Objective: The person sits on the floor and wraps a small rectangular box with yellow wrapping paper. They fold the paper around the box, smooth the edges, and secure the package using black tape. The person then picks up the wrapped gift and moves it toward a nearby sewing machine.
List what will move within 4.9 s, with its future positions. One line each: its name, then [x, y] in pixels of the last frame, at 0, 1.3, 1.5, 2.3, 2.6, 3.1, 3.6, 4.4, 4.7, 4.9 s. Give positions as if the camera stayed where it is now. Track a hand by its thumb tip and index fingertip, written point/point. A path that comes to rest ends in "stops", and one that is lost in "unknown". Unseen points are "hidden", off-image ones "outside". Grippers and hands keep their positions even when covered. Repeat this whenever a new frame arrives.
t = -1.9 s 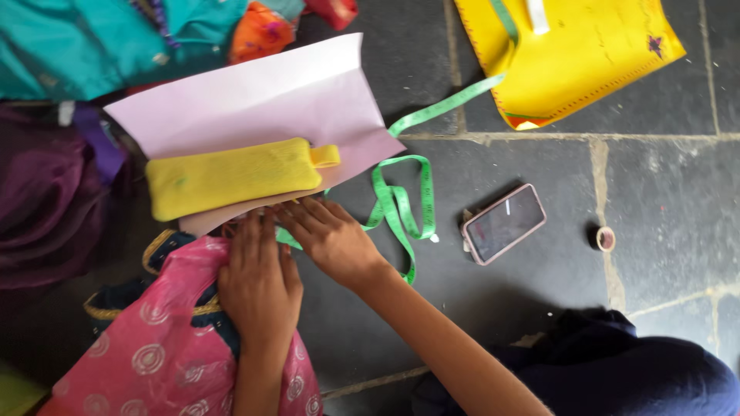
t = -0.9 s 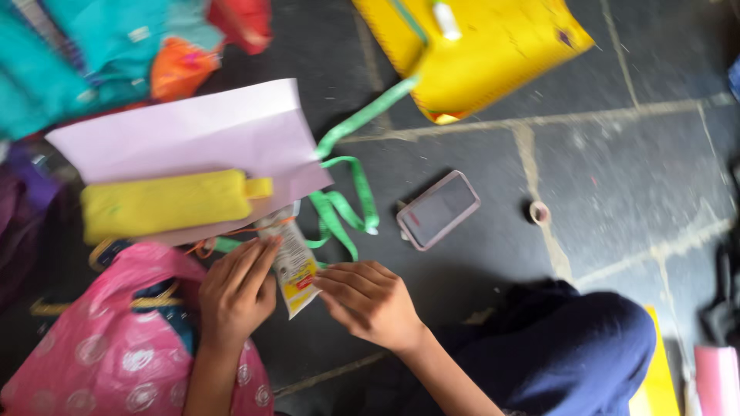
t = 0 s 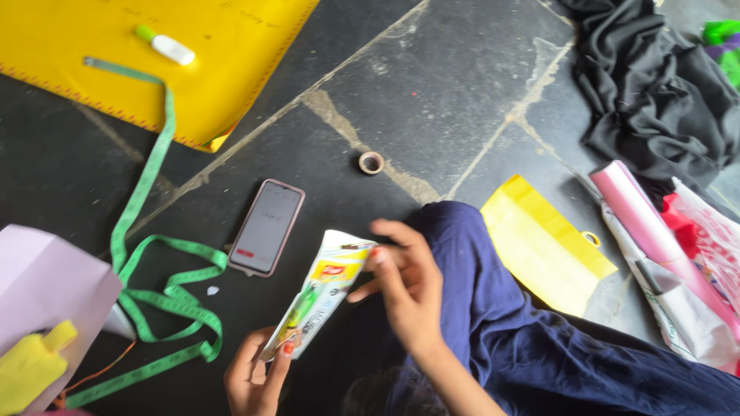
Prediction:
flat white retail pack with green item: [318, 294] [584, 236] [558, 227] [536, 238] [529, 243] [524, 245] stops
small yellow wrapping paper sheet: [543, 245] [543, 245] [543, 245] [543, 245] [543, 245] [543, 245] [543, 245] [543, 245] [563, 225] [564, 224]
left hand: [288, 347]/[286, 330] [556, 215]/[556, 215] [539, 213]/[539, 219] [514, 223]/[496, 232] [516, 231]/[511, 218] [489, 257]/[507, 221] [489, 259]/[505, 224] [492, 259]/[509, 241] [499, 255]/[507, 242] [494, 253]/[498, 246]
right hand: [381, 254]/[379, 228] [588, 251]/[587, 232] [565, 243]/[562, 224] [531, 250]/[534, 225] [521, 258]/[520, 233] [518, 253]/[522, 236] [520, 254]/[523, 237] [515, 254]/[520, 241] [518, 248]/[518, 248] [511, 260]/[516, 254]

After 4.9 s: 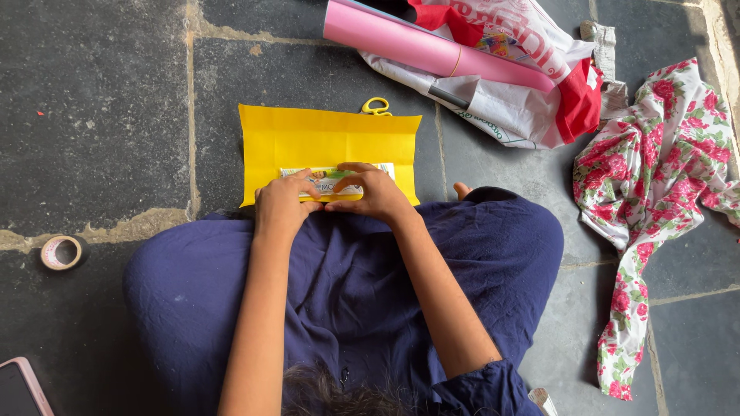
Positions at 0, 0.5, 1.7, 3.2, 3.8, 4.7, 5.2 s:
small yellow wrapping paper sheet: [330, 156] [330, 160] [332, 163] [322, 169] [321, 170] [322, 179] [332, 156]
left hand: [319, 205]/[317, 194] [314, 184]/[315, 171] [313, 178]/[313, 173] [327, 180]/[300, 179] [326, 178]/[294, 179] [320, 196]/[317, 172] [323, 194]/[324, 181]
right hand: [333, 209]/[338, 191] [340, 183]/[339, 175] [344, 204]/[337, 185] [335, 191]/[348, 169] [330, 190]/[354, 169] [332, 195]/[343, 169] [353, 186]/[343, 171]

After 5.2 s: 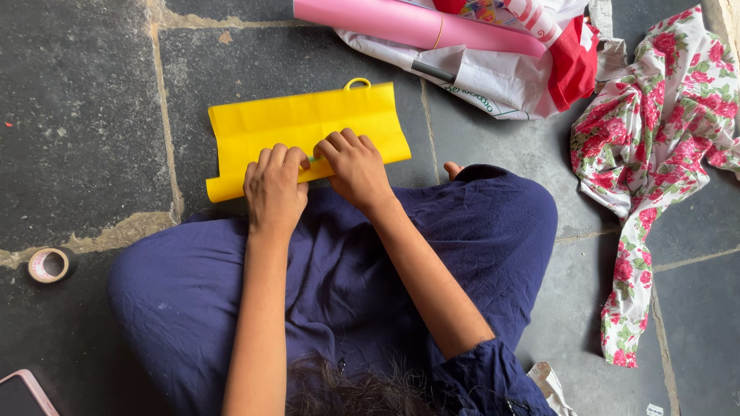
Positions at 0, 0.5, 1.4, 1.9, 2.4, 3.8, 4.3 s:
flat white retail pack with green item: [310, 161] [306, 148] [320, 160] [315, 160] [159, 102] [170, 196] [170, 196]
small yellow wrapping paper sheet: [309, 139] [296, 134] [290, 141] [299, 139] [301, 141] [290, 170] [289, 169]
left hand: [301, 179]/[300, 165] [302, 182]/[289, 151] [312, 180]/[297, 161] [296, 183]/[292, 151] [218, 141]/[198, 143] [331, 193]/[297, 130] [342, 191]/[305, 129]
right hand: [333, 168]/[321, 154] [325, 157]/[313, 139] [325, 179]/[328, 165] [322, 186]/[339, 180] [330, 178]/[333, 148] [369, 106]/[352, 79] [371, 92]/[375, 81]

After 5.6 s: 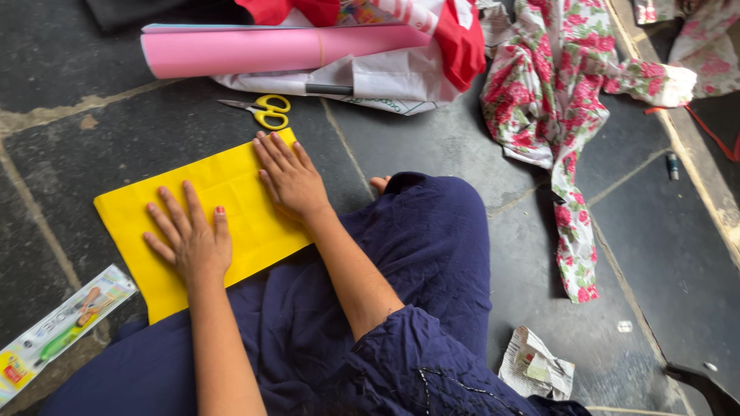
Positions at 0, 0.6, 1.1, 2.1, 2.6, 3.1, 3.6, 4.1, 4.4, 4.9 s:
flat white retail pack with green item: [62, 333] [62, 333] [96, 294] [220, 231] [238, 235] [228, 241] [229, 239] [222, 246] [217, 250] [217, 251]
small yellow wrapping paper sheet: [208, 222] [214, 204] [206, 202] [206, 202] [206, 202] [206, 202] [201, 200] [200, 200] [201, 207] [200, 216]
left hand: [219, 210]/[184, 183] [215, 197]/[185, 172] [152, 254]/[133, 237] [220, 251]/[205, 238] [235, 240]/[231, 222] [257, 256]/[232, 216] [242, 247]/[238, 235] [229, 234]/[224, 227] [246, 259]/[235, 241] [231, 258]/[228, 241]
right hand: [262, 173]/[258, 140] [246, 240]/[246, 200] [250, 243]/[252, 195] [278, 198]/[274, 175] [274, 206]/[277, 189] [276, 213]/[277, 200] [256, 238]/[259, 227] [260, 229]/[262, 222] [269, 244]/[263, 232] [272, 249]/[267, 242]

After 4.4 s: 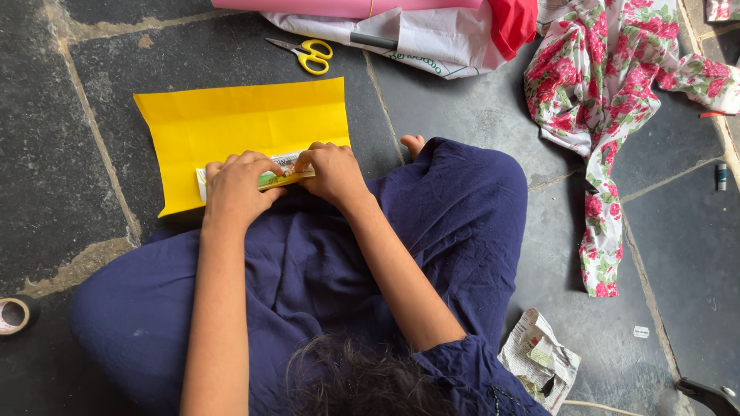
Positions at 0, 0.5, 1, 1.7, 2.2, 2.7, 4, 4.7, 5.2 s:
flat white retail pack with green item: [259, 173] [259, 174] [262, 164] [260, 164] [259, 166] [253, 166] [297, 166] stops
small yellow wrapping paper sheet: [246, 141] [245, 148] [239, 148] [242, 151] [242, 151] [243, 149] [289, 144] stops
left hand: [283, 189]/[275, 171] [270, 186]/[268, 169] [265, 164]/[258, 165] [264, 165]/[258, 159] [266, 164]/[261, 156] [276, 186]/[263, 159] [527, 164]/[561, 105] [637, 179]/[647, 165] [631, 167]/[639, 153]
right hand: [305, 179]/[301, 167] [307, 184]/[303, 177] [297, 161]/[299, 155] [295, 153]/[303, 148] [281, 179]/[274, 151] [268, 209]/[273, 159] [547, 152]/[579, 95] [670, 191]/[688, 171] [663, 178]/[674, 183]

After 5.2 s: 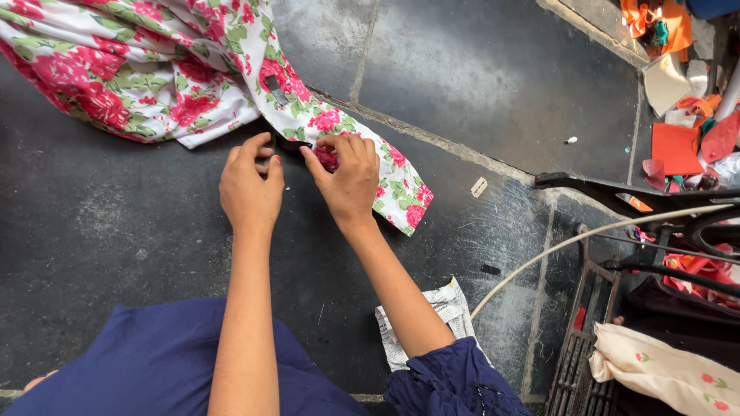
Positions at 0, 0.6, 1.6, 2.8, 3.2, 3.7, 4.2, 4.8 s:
small piece of black tape: [294, 146] [303, 146] [294, 140] outside outside outside hidden hidden
left hand: [275, 160]/[264, 136] [274, 162]/[265, 131] [271, 136]/[261, 115] outside outside outside outside outside
right hand: [307, 151]/[322, 145] [300, 126]/[306, 117] [286, 141]/[286, 135] outside outside outside outside outside

